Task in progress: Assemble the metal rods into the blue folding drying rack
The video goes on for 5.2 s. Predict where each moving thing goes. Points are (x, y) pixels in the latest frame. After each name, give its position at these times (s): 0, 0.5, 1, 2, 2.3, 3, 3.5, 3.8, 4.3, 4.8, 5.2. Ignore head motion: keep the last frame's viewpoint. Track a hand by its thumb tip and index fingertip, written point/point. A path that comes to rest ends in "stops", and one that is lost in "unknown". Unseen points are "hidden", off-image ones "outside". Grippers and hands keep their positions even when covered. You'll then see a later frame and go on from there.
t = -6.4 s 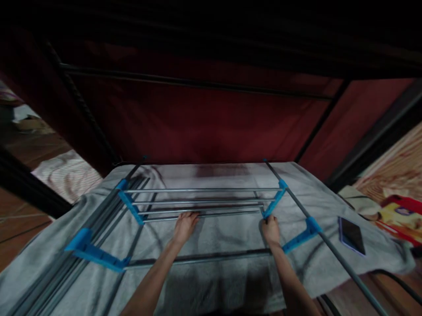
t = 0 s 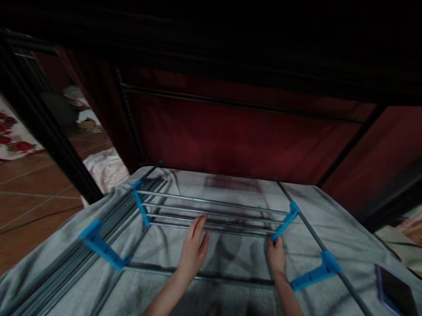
metal drying rack with blue brackets: (211, 241) (209, 245) (214, 247) (211, 250) (209, 244) (209, 239) (209, 238) (208, 240) (210, 237) (213, 233) (213, 232)
left hand: (205, 232)/(206, 216) (174, 289)/(181, 269) (176, 288)/(180, 262) (175, 288)/(180, 267) (176, 285)/(180, 266) (175, 281)/(179, 265) (175, 283)/(179, 265) (173, 282)/(178, 265) (224, 244)/(229, 228) (263, 214)/(263, 212) (266, 212)/(267, 210)

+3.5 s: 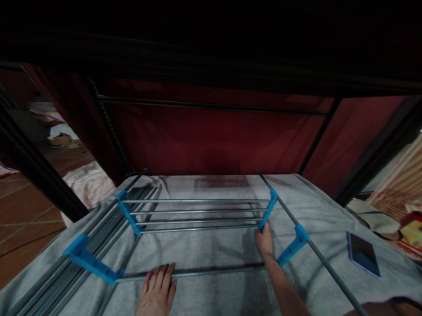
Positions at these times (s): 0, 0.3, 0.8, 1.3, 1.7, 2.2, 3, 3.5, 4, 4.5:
metal drying rack with blue brackets: (203, 237) (202, 238) (203, 235) (205, 230) (205, 229) (206, 229) (207, 228) (205, 229) (205, 232) (205, 233)
left hand: (173, 284)/(175, 268) (171, 284)/(174, 267) (214, 237)/(217, 221) (249, 205)/(248, 204) (250, 202)/(252, 201) (249, 202)/(253, 200) (251, 203)/(253, 202) (247, 224)/(257, 219) (214, 233)/(220, 228) (216, 232)/(221, 231)

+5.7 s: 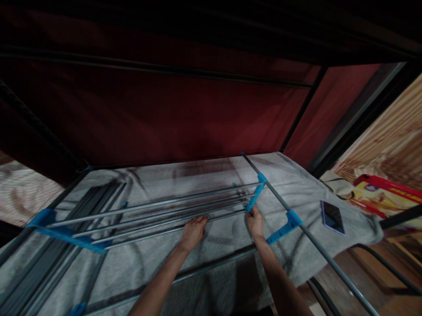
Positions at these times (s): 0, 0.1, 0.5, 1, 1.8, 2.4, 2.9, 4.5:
left hand: (203, 224)/(209, 221) (203, 224)/(209, 221) (204, 225)/(210, 221) (204, 224)/(210, 221) (204, 225)/(210, 221) (204, 224)/(210, 220) (224, 218)/(228, 207) (249, 206)/(249, 205)

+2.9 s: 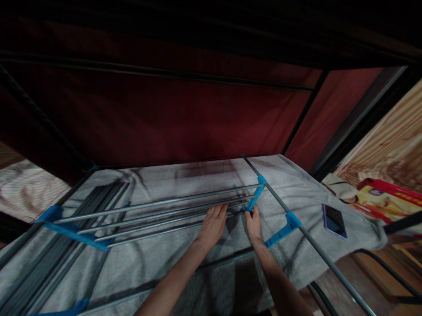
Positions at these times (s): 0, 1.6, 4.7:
left hand: (224, 218)/(228, 207) (249, 207)/(249, 207) (247, 208)/(250, 207)

